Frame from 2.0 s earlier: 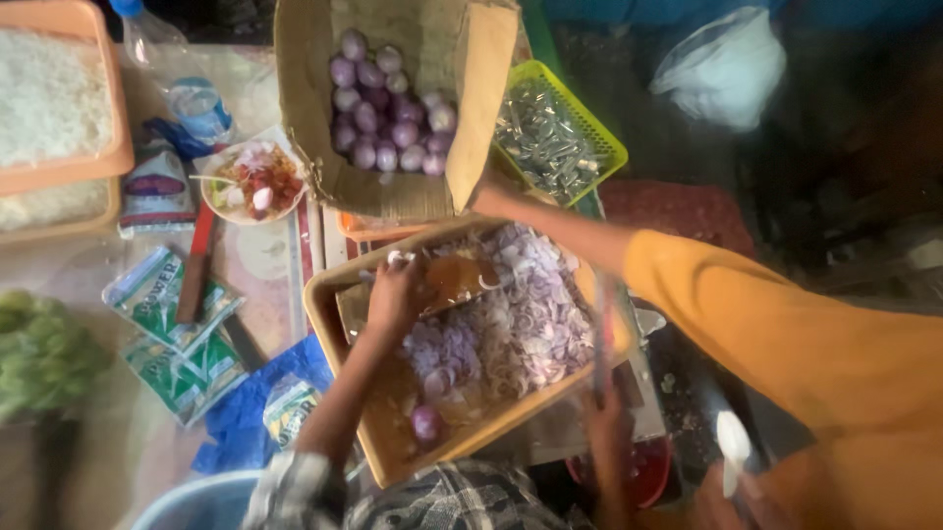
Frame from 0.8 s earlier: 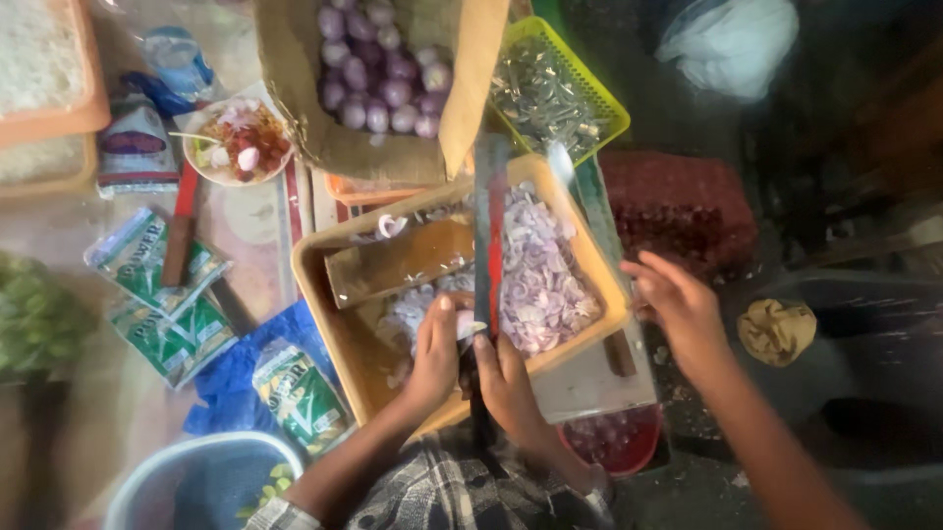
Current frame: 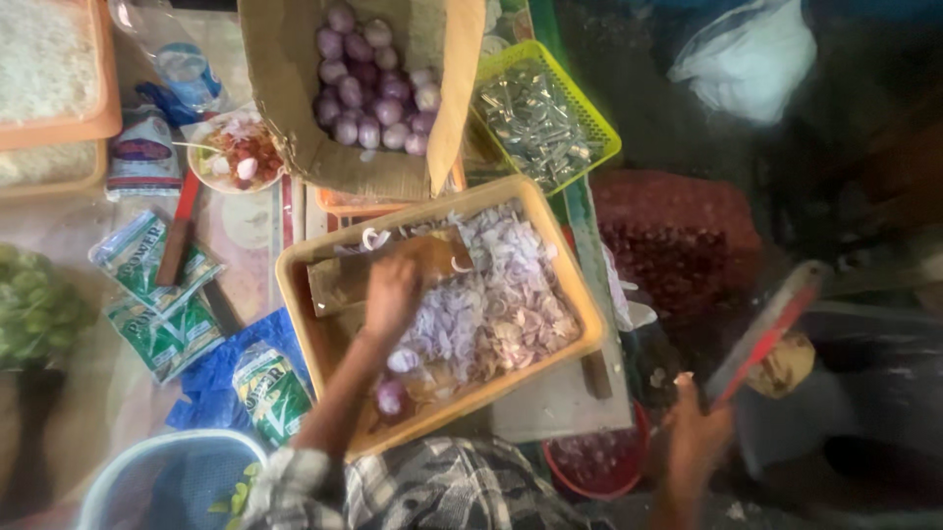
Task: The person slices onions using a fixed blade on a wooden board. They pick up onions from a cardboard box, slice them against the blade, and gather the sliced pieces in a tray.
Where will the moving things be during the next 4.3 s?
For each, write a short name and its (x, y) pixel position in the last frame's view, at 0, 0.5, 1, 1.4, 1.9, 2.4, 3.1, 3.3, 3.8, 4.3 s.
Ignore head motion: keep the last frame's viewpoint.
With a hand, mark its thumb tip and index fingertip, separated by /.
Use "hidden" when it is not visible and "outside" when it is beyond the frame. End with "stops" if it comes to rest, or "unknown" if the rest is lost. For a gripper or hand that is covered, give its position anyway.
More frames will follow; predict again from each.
long knife with red-striped blade: (754, 342) (531, 305) (434, 298) (415, 277) (413, 280) (408, 281) (412, 287) (406, 280) (403, 285) (395, 280)
small wooden cutting board: (389, 269) (434, 269) (421, 281) stops
peeled onion half: (432, 301) (412, 282) (420, 309) (415, 298) (408, 302) (408, 309) (409, 312) (408, 310) (405, 307) (403, 304)
left hand: (426, 282)/(418, 273) (417, 298)/(405, 274) (412, 316)/(420, 306) (411, 314)/(421, 307) (409, 313)/(415, 304) (406, 315)/(411, 308) (405, 317)/(409, 308) stops
right hand: (679, 386)/(693, 392) (540, 367)/(548, 352) (450, 328)/(446, 290) (443, 323)/(440, 303) (439, 322)/(443, 306) (439, 323)/(442, 303) (440, 319)/(443, 302) (439, 316)/(440, 298) (436, 320)/(436, 293) (436, 327)/(430, 293)

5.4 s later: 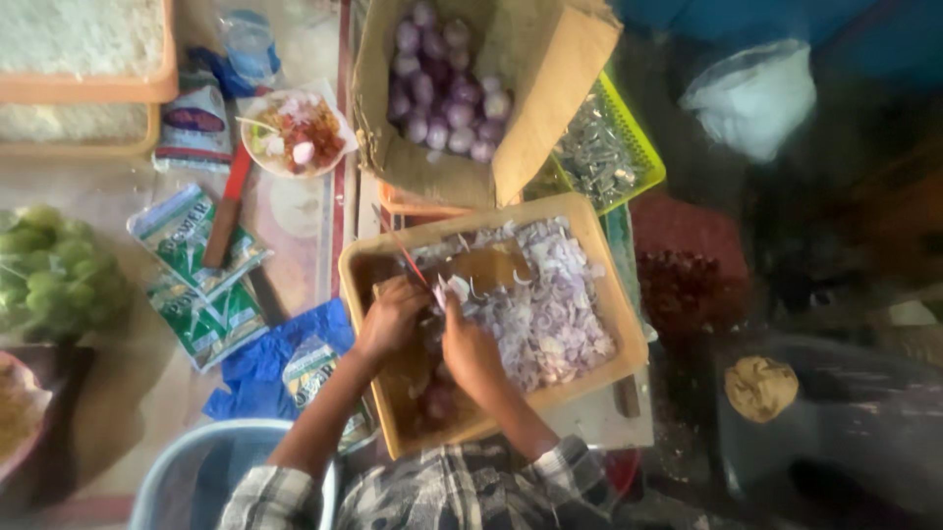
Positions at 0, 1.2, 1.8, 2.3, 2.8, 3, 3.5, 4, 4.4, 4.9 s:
long knife with red-striped blade: (420, 275) (417, 267) (426, 271) (423, 266) (535, 286) (556, 294) (585, 311) (541, 301) (528, 297) (530, 294)
blue plastic basket with lime pieces: (228, 484) (228, 484) (228, 484) (228, 484) (228, 484) (228, 484) (226, 391) (187, 371) (157, 404) (157, 404)
left hand: (420, 313)/(431, 301) (417, 306)/(431, 291) (417, 305)/(432, 289) (421, 307)/(436, 290) (419, 375)/(424, 357) (427, 409)/(429, 393) (315, 401)/(275, 418) (217, 412)/(220, 418) outside outside
right hand: (450, 322)/(453, 288) (444, 317)/(448, 280) (447, 332)/(456, 291) (447, 329)/(458, 294) (537, 336)/(545, 317) (551, 352)/(556, 336) (566, 355)/(565, 348) (540, 352)/(538, 355) (528, 343)/(526, 346) (528, 346)/(526, 347)

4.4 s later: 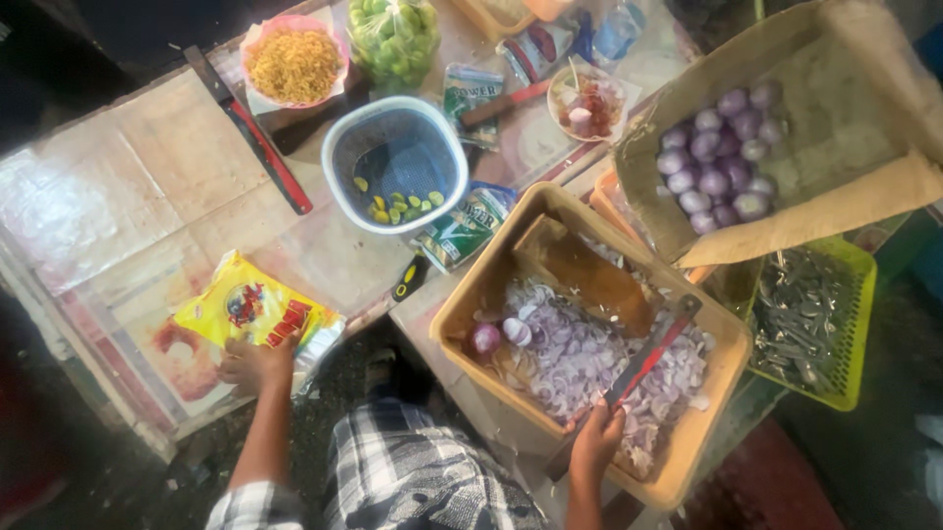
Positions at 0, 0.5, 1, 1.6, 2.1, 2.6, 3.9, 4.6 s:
long knife with red-striped blade: (639, 368) (645, 367) (650, 375) (639, 378) (646, 372) (631, 373) (600, 347) (576, 290)
small wooden cutting board: (582, 275) (582, 275) (582, 275) (582, 275) (582, 275) (582, 275) (559, 277) (558, 284)
yellow packet with red lettering: (258, 314) (273, 285) (473, 143) (488, 144) stops
peeled onion half: (517, 331) (517, 331) (517, 331) (517, 331) (517, 331) (517, 331) (565, 283) (572, 284)
left hand: (297, 332)/(228, 339) (262, 294)/(257, 290) (400, 163)/(397, 161) (344, 463)/(328, 467) (313, 379)/(298, 377) (474, 328)/(481, 312) (551, 288)/(559, 267) (560, 298)/(564, 297)
right hand: (603, 398)/(598, 400) (602, 399)/(598, 400) (602, 409)/(598, 409) (596, 412)/(595, 411) (602, 407)/(598, 411) (585, 407)/(581, 408) (570, 396)/(579, 391) (559, 326)/(581, 301)

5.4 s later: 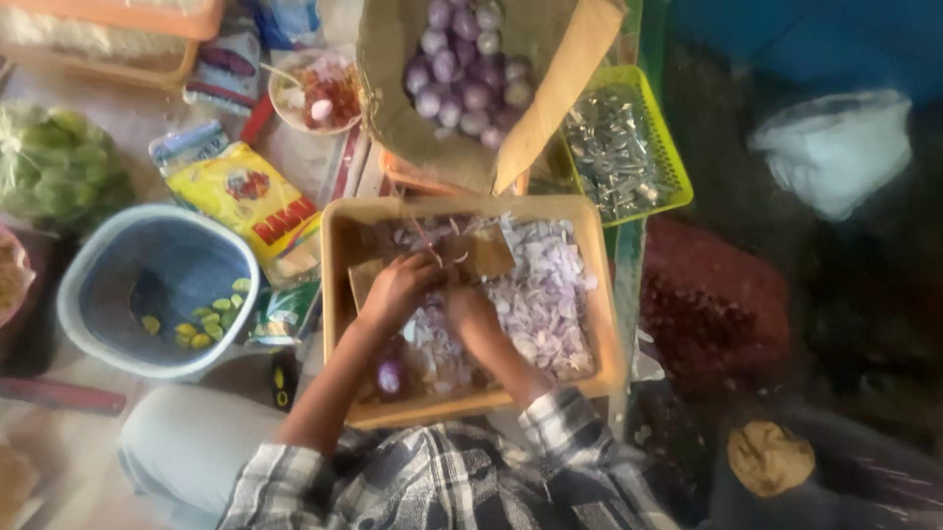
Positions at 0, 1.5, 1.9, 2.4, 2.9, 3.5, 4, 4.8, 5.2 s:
long knife with red-striped blade: (435, 258) (422, 249) (417, 251) (414, 247) (412, 243) (414, 253) (406, 242) (412, 243) (422, 259)
left hand: (434, 287)/(444, 276) (429, 289)/(435, 275) (425, 286)/(429, 275) (426, 283)/(429, 271) (426, 289)/(430, 276) stops

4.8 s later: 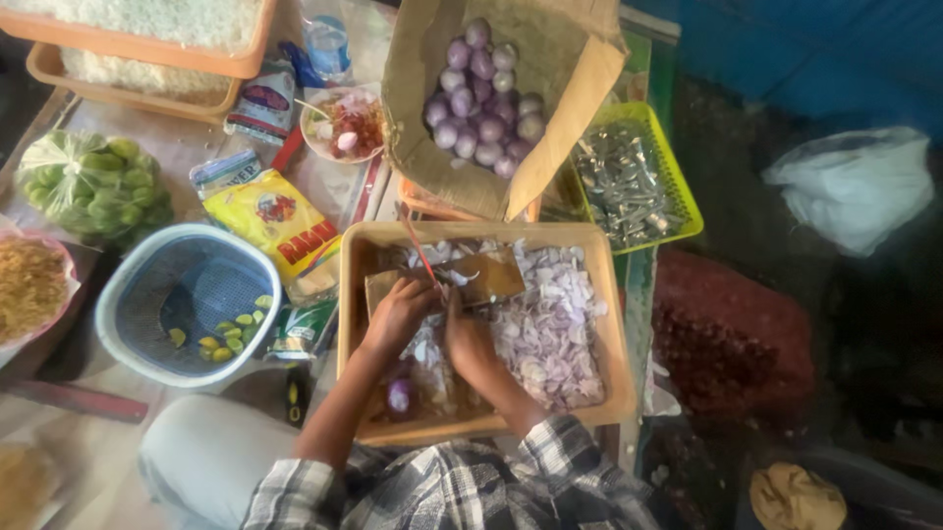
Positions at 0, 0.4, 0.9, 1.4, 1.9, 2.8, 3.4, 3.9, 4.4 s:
long knife with red-striped blade: (429, 268) (438, 284) (431, 278) (425, 273) (419, 277) (511, 315) (449, 280) (437, 270) (474, 283)
peeled purple onion: (399, 396) (399, 396) (399, 396) (399, 396) (399, 396) (447, 286) (450, 284) (451, 286) (465, 317)
left hand: (433, 310)/(439, 295) (434, 311)/(438, 300) (430, 311)/(436, 296) (423, 312)/(434, 303) (413, 350)/(423, 333) (462, 308)/(433, 277) (448, 303)/(444, 287) (442, 310)/(447, 284) (442, 299)/(462, 302)
right hand: (450, 323)/(462, 286) (454, 329)/(462, 295) (458, 331)/(460, 295) (451, 328)/(456, 291) (450, 337)/(455, 294) (515, 360)/(519, 352) (487, 364)/(491, 347) (453, 336)/(458, 315) (489, 347)/(500, 349)

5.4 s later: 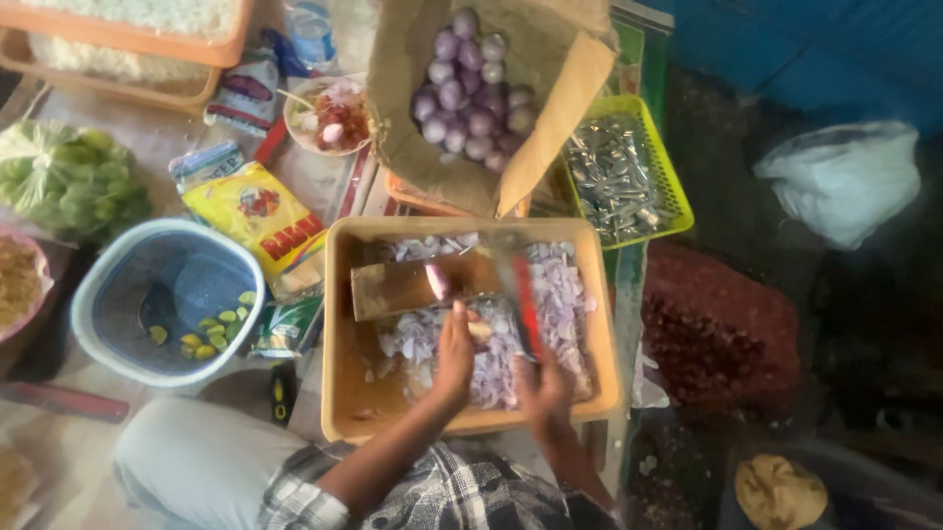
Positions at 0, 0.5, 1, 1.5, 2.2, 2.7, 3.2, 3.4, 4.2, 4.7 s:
long knife with red-striped blade: (523, 306) (607, 310) (452, 266) (451, 274) (453, 281) (454, 274) (450, 273) (455, 279) (442, 275) (430, 267)
peeled purple onion: (476, 327) (457, 306) (436, 283) (441, 277) (442, 283) (443, 277) (438, 276) (443, 279) stops
left hand: (450, 309)/(473, 318) (426, 299)/(399, 277) (425, 295)/(437, 285) (442, 293)/(452, 285) (438, 297)/(455, 290) (441, 291)/(452, 282) (432, 288)/(447, 275) (436, 288)/(445, 279) (435, 298)/(445, 283) (435, 301)/(439, 288)
right hand: (522, 356)/(528, 349) (590, 368)/(605, 350) (462, 321)/(475, 295) (457, 312)/(468, 285) (461, 309)/(469, 279) (465, 285)/(466, 249) (458, 283)/(458, 259) (460, 288)/(458, 267) (451, 303)/(457, 269) (453, 300)/(453, 270)

